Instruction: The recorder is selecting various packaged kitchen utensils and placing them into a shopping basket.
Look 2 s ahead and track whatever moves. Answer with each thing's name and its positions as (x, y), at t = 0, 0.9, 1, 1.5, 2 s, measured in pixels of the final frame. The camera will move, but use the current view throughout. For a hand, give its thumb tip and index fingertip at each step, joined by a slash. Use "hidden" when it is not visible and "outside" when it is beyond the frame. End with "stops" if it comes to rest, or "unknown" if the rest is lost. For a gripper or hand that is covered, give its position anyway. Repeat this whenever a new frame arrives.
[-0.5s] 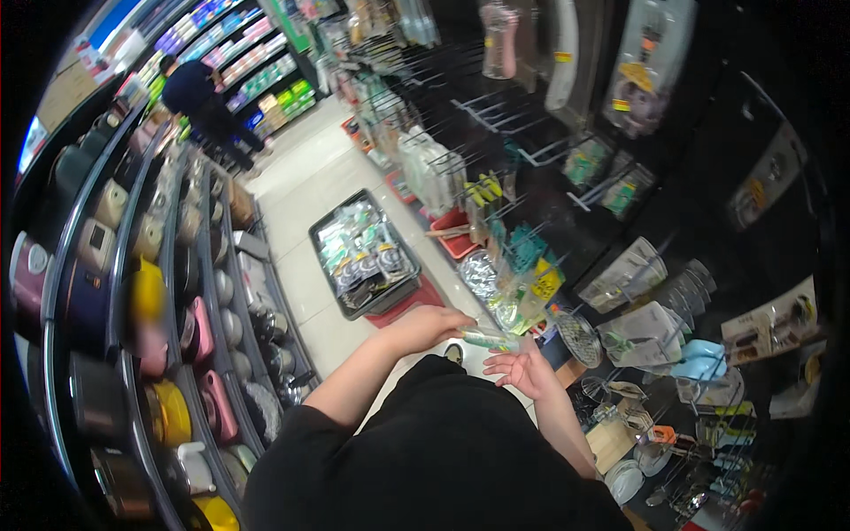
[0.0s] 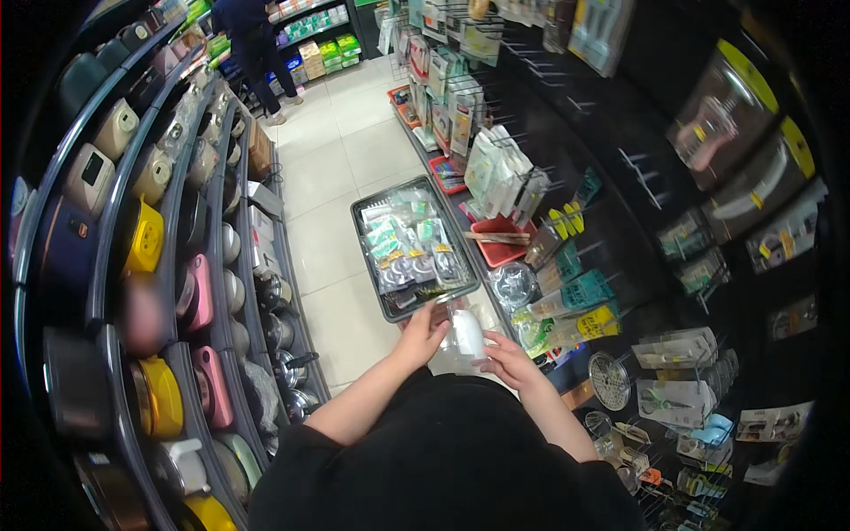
white utensil in clear plastic packaging: (466, 335) (436, 268) (442, 254) hidden hidden
left hand: (448, 325)/(442, 304) (431, 277)/(426, 272) (436, 265)/(430, 260) (446, 279)/(443, 278) (462, 314)/(466, 315)
right hand: (487, 348)/(479, 334) (481, 308)/(475, 312) (495, 312)/(489, 317) (511, 320)/(504, 324) (493, 360)/(484, 360)

